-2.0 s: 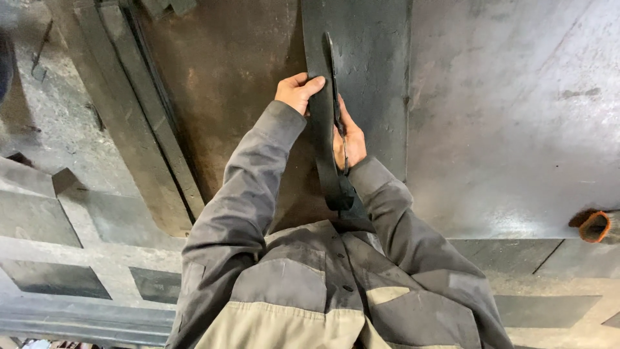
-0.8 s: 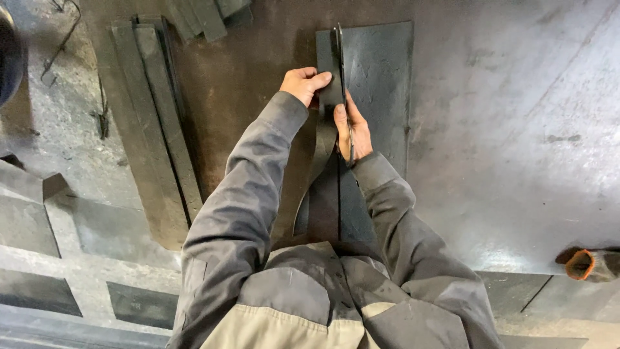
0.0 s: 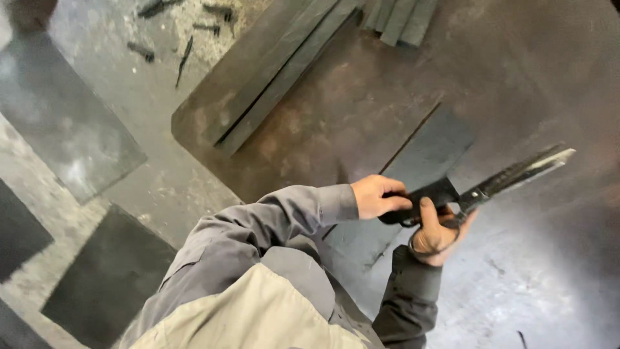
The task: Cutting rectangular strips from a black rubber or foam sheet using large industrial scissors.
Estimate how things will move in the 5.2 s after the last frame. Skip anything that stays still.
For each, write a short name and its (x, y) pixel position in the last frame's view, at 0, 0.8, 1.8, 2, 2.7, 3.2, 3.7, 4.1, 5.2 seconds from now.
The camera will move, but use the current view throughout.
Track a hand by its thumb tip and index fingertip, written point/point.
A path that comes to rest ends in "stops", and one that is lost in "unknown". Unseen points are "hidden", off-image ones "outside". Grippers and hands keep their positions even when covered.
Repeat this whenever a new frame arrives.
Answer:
large industrial scissors: (484, 192) (516, 161) (442, 88) (433, 79) (427, 228) (397, 256) (381, 281) (376, 264) (385, 255)
black rubber sheet: (412, 174) (412, 174) (412, 174) (412, 174) (412, 174) (412, 174) (417, 208) (421, 216) (429, 226)
black rubber strip: (424, 199) (390, 152) (351, 119) (354, 112) (339, 127) stops
left hand: (408, 204)/(408, 203) (305, 190)/(307, 188) (299, 180)/(293, 167) (302, 186)/(292, 169) (303, 191)/(290, 166) (349, 235)/(341, 221) (365, 225)/(360, 222) (386, 217)/(378, 206) (388, 223)/(386, 221)
right hand: (429, 203)/(470, 190) (504, 133)/(533, 123) unknown

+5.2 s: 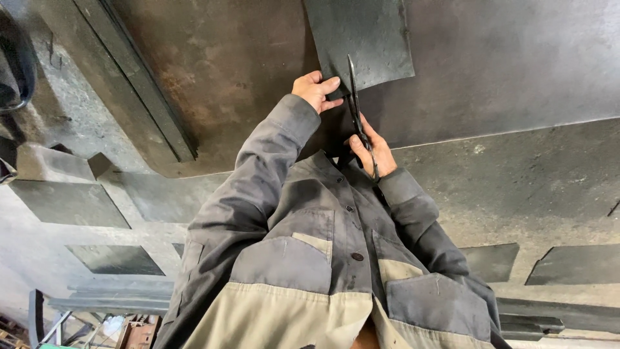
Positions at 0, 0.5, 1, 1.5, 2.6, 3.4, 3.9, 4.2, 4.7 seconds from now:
large industrial scissors: (357, 114) (353, 112) (349, 112) (352, 120) (348, 116) (343, 104) (345, 101) (339, 75) (339, 82)
black rubber sheet: (358, 34) (354, 33) (349, 40) (343, 41) (352, 41) (344, 49) (343, 37) (339, 27) (337, 17)
black rubber strip: hidden hidden hidden hidden (332, 93) (327, 90) (329, 80) (328, 75) (323, 73)
left hand: (336, 79)/(338, 76) (335, 80)/(337, 77) (335, 78)/(334, 75) (334, 80)/(338, 80) (330, 72)/(334, 73) (332, 96)/(336, 97) (325, 64)/(331, 65) (327, 68)/(333, 69) (322, 62)/(326, 64)
right hand: (351, 138)/(356, 111) (350, 133)/(355, 108) (343, 132)/(354, 109) (346, 145)/(356, 117) (342, 142)/(350, 112) (336, 133)/(346, 103) (334, 134)/(346, 98) (330, 112)/(339, 74) (335, 110)/(342, 79)

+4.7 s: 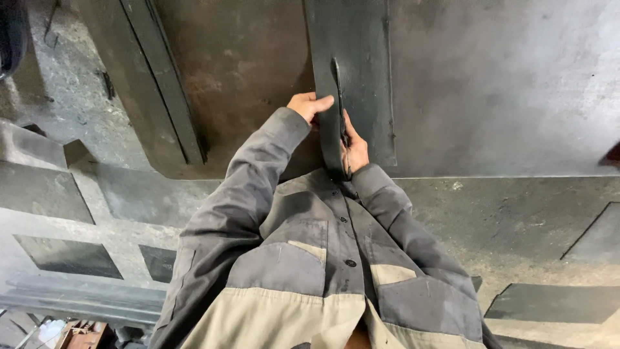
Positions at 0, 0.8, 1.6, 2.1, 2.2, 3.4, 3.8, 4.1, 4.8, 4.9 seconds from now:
large industrial scissors: (341, 111) (343, 80) (340, 74) (336, 39) (338, 38) outside outside outside outside outside
black rubber sheet: (363, 68) (364, 36) (365, 32) (362, 20) (363, 22) (360, 3) (364, 7) (364, 8) (368, 1) (368, 1)
black rubber strip: (327, 102) (328, 72) (325, 62) (324, 48) (326, 50) (319, 25) (322, 29) (320, 30) (328, 12) (328, 13)
left hand: (328, 93)/(330, 94) (329, 62)/(332, 69) (321, 28)/(323, 35) outside/(318, 10) outside/(316, 2) outside outside outside outside outside
right hand: (335, 136)/(343, 109) (331, 109)/(343, 76) (336, 102)/(347, 73) (327, 78)/(337, 42) (327, 78)/(337, 42) (321, 42)/(330, 4) (323, 43)/(335, 5) (326, 38)/(337, 4) (322, 3)/outside (320, 1)/outside

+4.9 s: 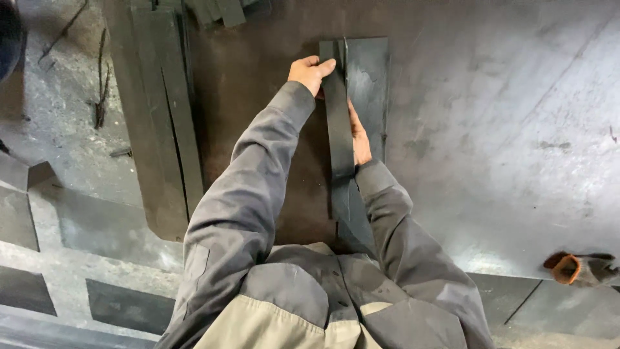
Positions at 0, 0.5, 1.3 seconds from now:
large industrial scissors: (347, 89) (350, 94) (371, 76)
black rubber strip: (339, 131) (339, 133) (275, 174)
left hand: (332, 58)/(332, 63) (335, 62)/(336, 65) (268, 169)/(276, 165)
right hand: (336, 124)/(344, 97) (335, 127)/(346, 100) (355, 93)/(371, 79)

